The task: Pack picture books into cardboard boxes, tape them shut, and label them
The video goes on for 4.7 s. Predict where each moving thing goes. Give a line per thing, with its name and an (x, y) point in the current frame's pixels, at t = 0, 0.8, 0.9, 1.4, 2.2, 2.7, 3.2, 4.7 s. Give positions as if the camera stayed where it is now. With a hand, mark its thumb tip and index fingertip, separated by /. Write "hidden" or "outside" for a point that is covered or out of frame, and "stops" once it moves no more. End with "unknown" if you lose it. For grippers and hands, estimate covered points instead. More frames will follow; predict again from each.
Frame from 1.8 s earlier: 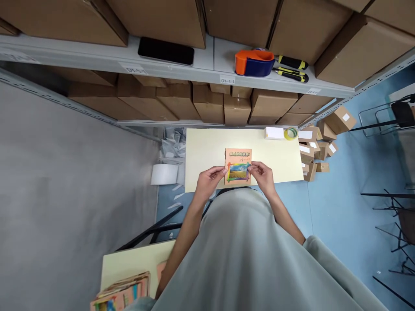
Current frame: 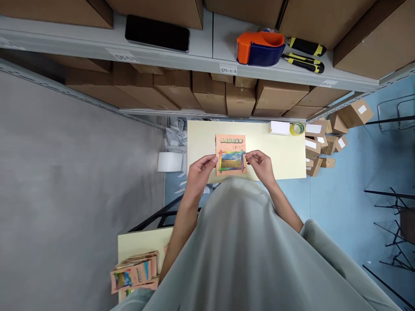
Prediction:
peach picture book with landscape cover: (231, 155) (230, 160) (231, 160) (233, 167) (228, 171) (230, 165) (230, 156) (246, 139)
left hand: (218, 158)/(219, 159) (221, 165)/(220, 160) (221, 165)/(220, 161) (223, 171)/(225, 168) (221, 175)/(231, 166) (222, 168)/(233, 163) (229, 166)/(233, 156) (245, 143)/(242, 145)
right hand: (245, 154)/(246, 158) (244, 161)/(246, 156) (244, 161)/(246, 156) (244, 165)/(248, 165) (253, 176)/(257, 173) (255, 169)/(258, 167) (238, 169)/(238, 163) (252, 145)/(252, 143)

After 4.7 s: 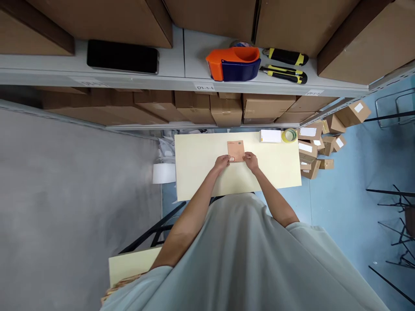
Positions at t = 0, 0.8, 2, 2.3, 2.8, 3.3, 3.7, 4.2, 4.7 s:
peach picture book with landscape cover: (236, 151) (221, 183) (198, 190) (194, 188) (204, 185) (201, 184) (201, 185) (195, 182) (199, 175)
left hand: (235, 156)/(232, 157) (206, 182)/(210, 175) (177, 202)/(182, 188) (184, 203)/(181, 192) (180, 198)/(187, 189) (185, 203)/(190, 194) (192, 204)/(197, 195) (168, 196)/(173, 190) (177, 188)/(184, 184)
right hand: (243, 157)/(243, 154) (229, 179)/(227, 176) (201, 198)/(205, 187) (178, 220)/(186, 203) (204, 201)/(209, 193) (207, 200)/(212, 188) (187, 208)/(197, 194) (201, 195)/(205, 187) (195, 184)/(199, 179)

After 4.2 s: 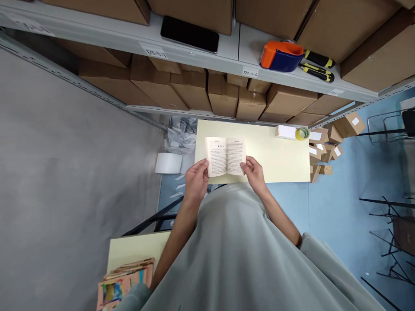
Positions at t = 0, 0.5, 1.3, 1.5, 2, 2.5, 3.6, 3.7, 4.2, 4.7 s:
peach picture book with landscape cover: (226, 156) (227, 153) (210, 135) stops
translucent bubble wrap sheet: hidden hidden (216, 164) (216, 164) (217, 164) (216, 164) (264, 161) (265, 161) (262, 162) (244, 162)
left hand: (209, 161)/(209, 159) (214, 157)/(216, 157) (203, 142)/(201, 137) (200, 142)/(198, 138) (193, 167)/(193, 165) (192, 165)/(193, 166) (242, 161)/(241, 162) (245, 161)/(244, 162) (238, 167)/(239, 166) (207, 165)/(204, 162)
right hand: (240, 162)/(239, 159) (230, 155)/(230, 154) (211, 139)/(212, 138) (216, 141)/(218, 139) (240, 161)/(242, 162) (239, 161)/(238, 162) (285, 161)/(285, 163) (287, 160)/(286, 162) (286, 160)/(286, 161) (254, 162)/(254, 163)

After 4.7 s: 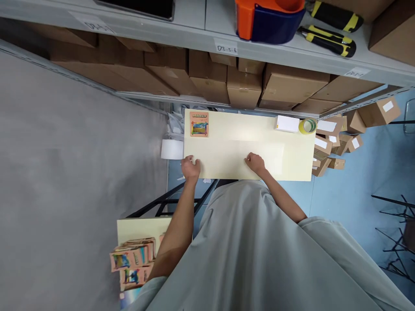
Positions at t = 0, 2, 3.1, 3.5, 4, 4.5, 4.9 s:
peach picture book with landscape cover: (199, 124) (203, 124) (274, 158) stops
translucent bubble wrap sheet: (237, 158) (242, 158) (242, 158) (242, 158) (242, 158) (242, 158) (247, 159)
left hand: (197, 160)/(194, 157) (202, 133)/(198, 135) (264, 164)/(263, 165) stops

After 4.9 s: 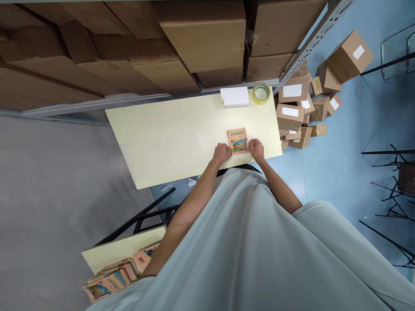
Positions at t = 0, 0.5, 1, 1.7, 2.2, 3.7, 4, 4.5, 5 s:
peach picture book with landscape cover: (238, 141) (239, 141) (238, 142) (231, 142) (218, 143) (199, 148) (196, 151) (199, 150) (203, 150)
translucent bubble wrap sheet: (204, 150) (206, 149) (207, 147) (216, 145) (216, 144) (197, 148) (190, 151) (195, 151) (200, 150)
left hand: (231, 150)/(230, 150) (232, 150)/(230, 151) (233, 149)/(230, 151) (230, 145)/(230, 144) (211, 144)/(211, 147) (195, 149)/(198, 149) (188, 154)/(193, 152) (188, 156)/(193, 153) (195, 155)/(198, 153)
right hand: (250, 142)/(249, 143) (251, 141)/(252, 141) (249, 142)/(248, 143) (237, 144)/(237, 144) (225, 151)/(224, 147) (197, 153)/(199, 151) (194, 155)/(196, 151) (206, 150)/(209, 150) (209, 150)/(212, 150)

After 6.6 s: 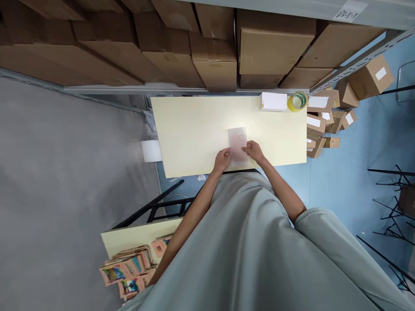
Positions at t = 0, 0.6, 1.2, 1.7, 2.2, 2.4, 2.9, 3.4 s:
peach picture book with landscape cover: (238, 147) (258, 148) (240, 149) (238, 149) (236, 149) (236, 148) (237, 152) (237, 152)
translucent bubble wrap sheet: (237, 147) (255, 148) (239, 149) (237, 149) (235, 149) (236, 148) (237, 152) (237, 152)
left hand: (231, 154)/(230, 149) (252, 154)/(252, 147) (231, 152)/(234, 151) (229, 153)/(230, 153) (227, 149)/(230, 152) (234, 138)/(238, 137) (268, 30)/outside (258, 50)/(265, 47)
right hand: (242, 148)/(245, 147) (263, 147)/(265, 146) (251, 148)/(249, 149) (246, 151)/(245, 149) (247, 135)/(244, 134) (258, 113)/(254, 112) outside outside

